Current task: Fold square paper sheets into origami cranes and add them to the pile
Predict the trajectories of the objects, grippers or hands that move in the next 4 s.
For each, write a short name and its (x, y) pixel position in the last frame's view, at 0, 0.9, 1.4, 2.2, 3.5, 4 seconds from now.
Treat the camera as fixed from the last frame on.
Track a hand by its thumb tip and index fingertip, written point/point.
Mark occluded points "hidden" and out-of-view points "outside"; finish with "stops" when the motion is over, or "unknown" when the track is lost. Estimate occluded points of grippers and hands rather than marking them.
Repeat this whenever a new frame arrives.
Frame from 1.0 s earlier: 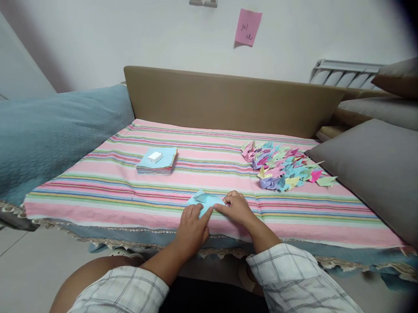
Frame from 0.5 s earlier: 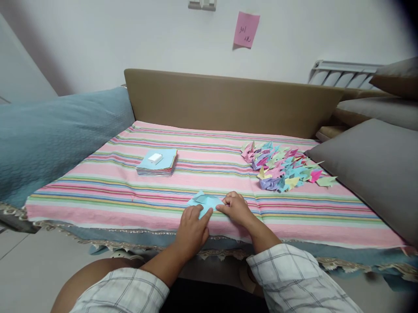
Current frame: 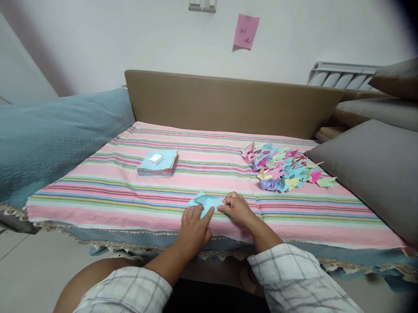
left hand: (205, 228)/(214, 208) (205, 227)/(215, 210) (205, 228)/(215, 211) (192, 219)/(191, 207) (209, 233)/(211, 209) (219, 231)/(213, 208)
right hand: (218, 206)/(224, 210) (219, 206)/(225, 211) (222, 207)/(226, 207) (223, 208)/(224, 205) (225, 202)/(217, 199) (220, 198)/(212, 193)

